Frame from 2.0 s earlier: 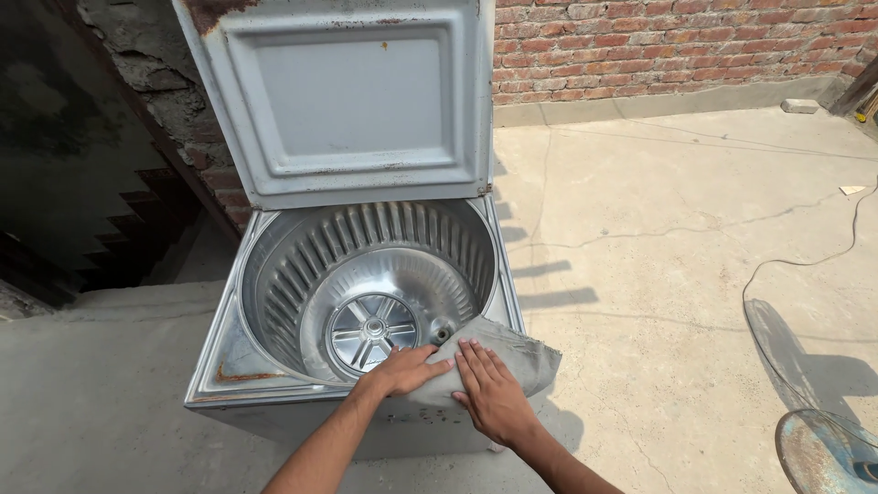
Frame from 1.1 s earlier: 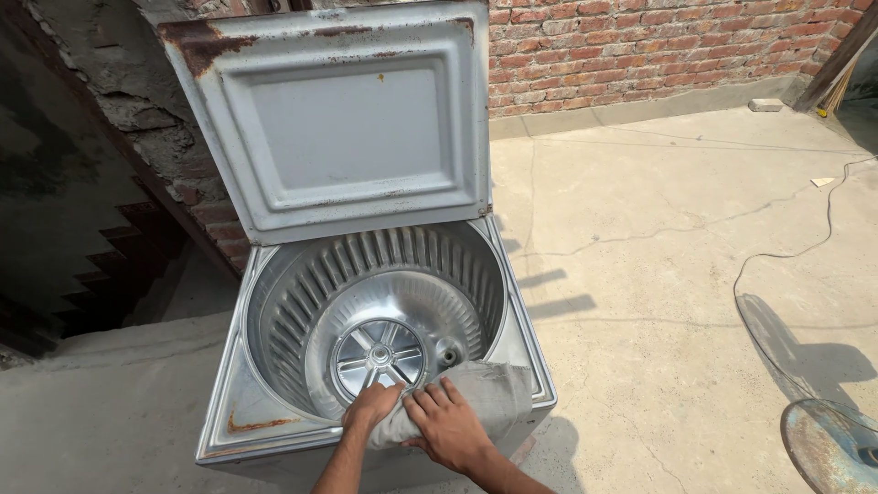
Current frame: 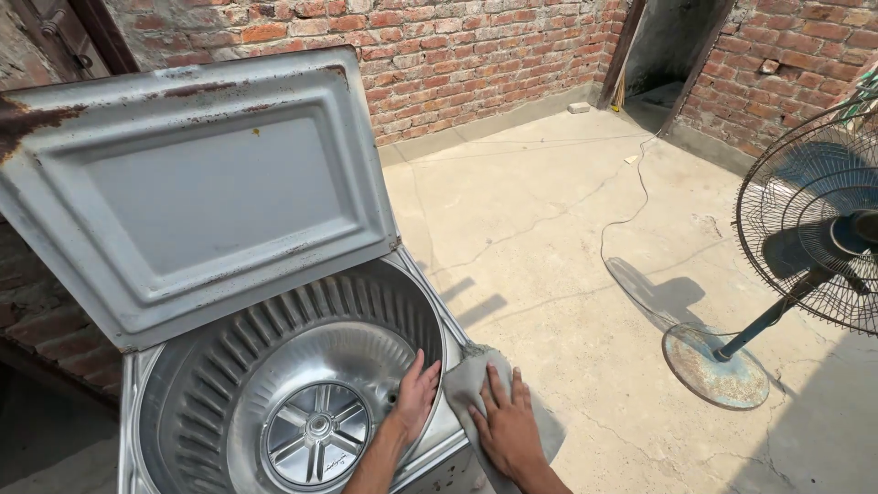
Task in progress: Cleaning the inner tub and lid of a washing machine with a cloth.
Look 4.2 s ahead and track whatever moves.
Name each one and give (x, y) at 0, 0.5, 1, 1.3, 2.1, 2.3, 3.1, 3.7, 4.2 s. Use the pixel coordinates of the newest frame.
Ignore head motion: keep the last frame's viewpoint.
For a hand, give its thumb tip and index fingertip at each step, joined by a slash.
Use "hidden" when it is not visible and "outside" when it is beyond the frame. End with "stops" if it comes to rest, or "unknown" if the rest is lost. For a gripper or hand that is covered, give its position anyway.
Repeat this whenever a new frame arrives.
grey cloth: (499, 409) (497, 410) (475, 362) (491, 385) (481, 374) (484, 377) (472, 369) (462, 340) (470, 369)
left hand: (419, 352)/(446, 362) (417, 346)/(443, 362) (425, 327)/(436, 331) (458, 309)/(434, 306) (464, 303)/(442, 294) (465, 302)/(440, 292) (446, 289)/(425, 300) (434, 294)/(428, 302) (441, 286)/(437, 291)
right hand: (470, 415)/(481, 388) (456, 407)/(477, 378) (430, 368)/(440, 318) (450, 395)/(480, 351) (451, 347)/(475, 322) (459, 399)/(498, 348) (451, 380)/(493, 340) (439, 314)/(458, 313) (445, 361)/(481, 331)

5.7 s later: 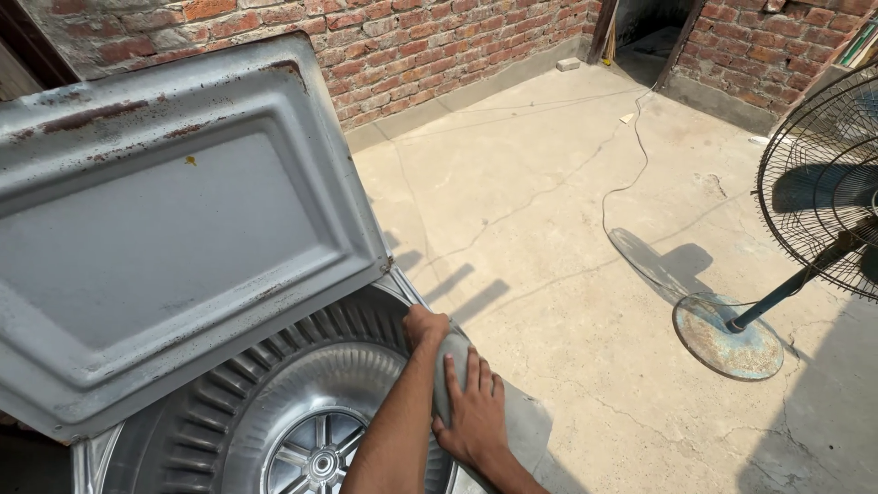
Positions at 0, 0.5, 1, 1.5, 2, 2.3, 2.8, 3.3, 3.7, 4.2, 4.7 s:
grey cloth: (486, 409) (488, 423) (491, 430) (480, 416) (504, 432) (482, 406) (495, 427) (500, 424) (464, 382) (509, 440) (465, 388)
right hand: (436, 423)/(457, 356) (457, 431)/(506, 386) (478, 477)/(508, 401) (453, 391)/(473, 355) (478, 424)/(510, 420) (450, 368)/(469, 376) (460, 417)/(502, 377) (466, 383)/(488, 399) (442, 339)/(460, 349) (469, 417)/(510, 422) (431, 358)/(455, 352)

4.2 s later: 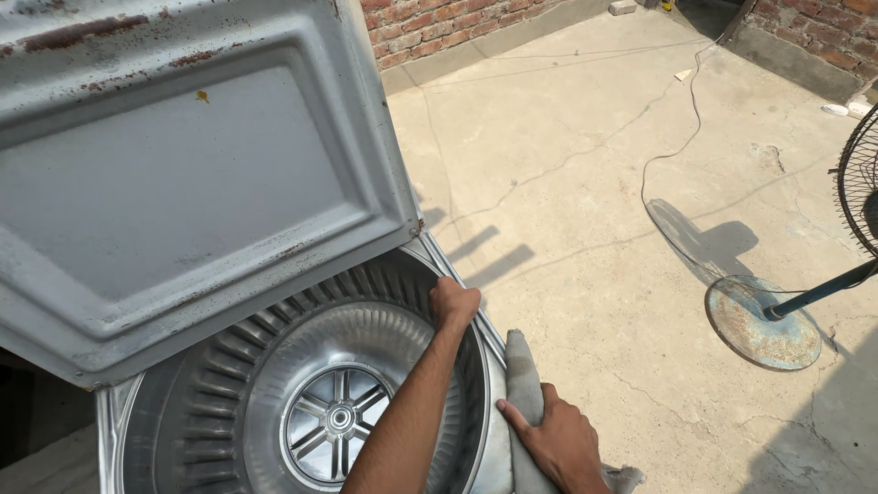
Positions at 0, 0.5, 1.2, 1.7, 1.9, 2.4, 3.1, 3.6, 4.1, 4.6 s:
grey cloth: (538, 428) (493, 367) (498, 368) (483, 346) (481, 343) (503, 367) (462, 290) (455, 289) (459, 292) (472, 326)
left hand: (469, 296)/(462, 297) (474, 287)/(463, 298) (462, 276)/(455, 277) (453, 264)/(449, 277) (460, 257)/(451, 278) (422, 219)/(403, 201) (385, 153)/(355, 92) (384, 154)/(356, 96) (389, 159)/(361, 103) (441, 244)/(445, 209)
right hand: (497, 401)/(540, 407) (460, 333)/(485, 328) (466, 356)/(497, 338) (459, 318)/(471, 305) (458, 310)/(468, 296) (475, 367)/(502, 336) (431, 275)/(447, 257) (426, 284)/(436, 242) (433, 281)/(428, 237) (465, 345)/(453, 291)

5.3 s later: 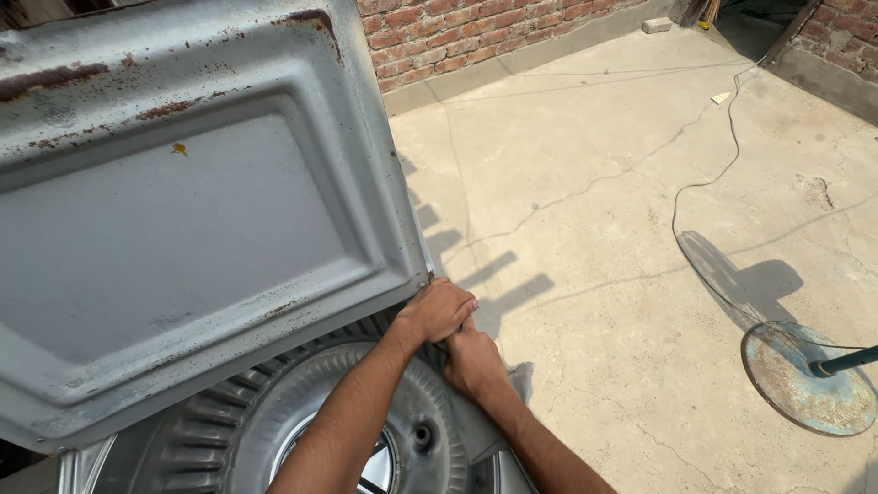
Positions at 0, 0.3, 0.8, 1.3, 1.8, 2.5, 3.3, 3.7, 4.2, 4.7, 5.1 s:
grey cloth: (483, 391) (520, 462) (527, 489) (529, 489) (476, 384) (517, 441) (560, 484) outside outside outside outside
left hand: (477, 301)/(464, 317) (521, 375)/(494, 384) outside (576, 429)/(530, 437) (491, 294)/(465, 315) (519, 351)/(502, 362) (520, 448)/(496, 411) outside outside outside outside
right hand: (455, 360)/(451, 344) (481, 432)/(490, 407) outside/(540, 459) (521, 457)/(536, 449) (457, 336)/(467, 334) (489, 411)/(498, 382) (532, 460)/(538, 394) outside/(563, 444) outside outside outside

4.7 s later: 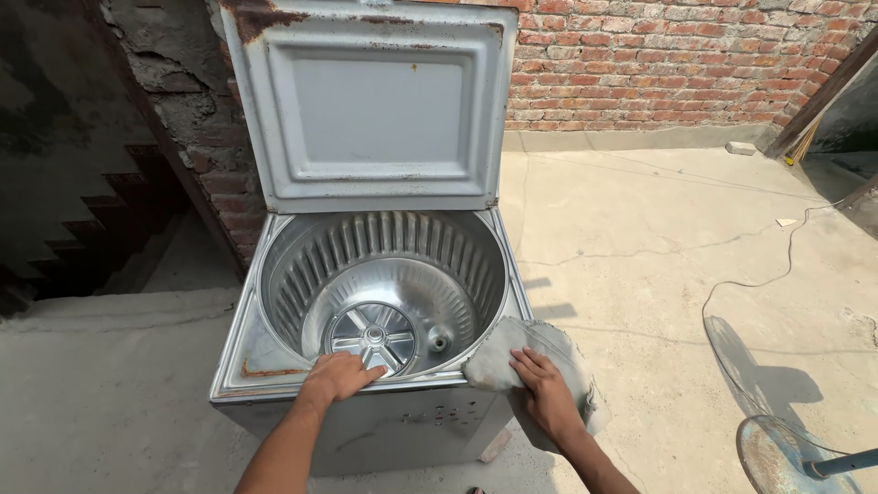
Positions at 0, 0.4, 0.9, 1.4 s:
grey cloth: (532, 373) (429, 379) (532, 383) (413, 383)
left hand: (383, 367)/(355, 383) (377, 364)/(360, 381) (387, 371)/(367, 386) (358, 387)/(356, 379)
right hand: (521, 388)/(511, 361) (425, 397)/(414, 377) (522, 386)/(516, 370) (390, 400)/(399, 381)

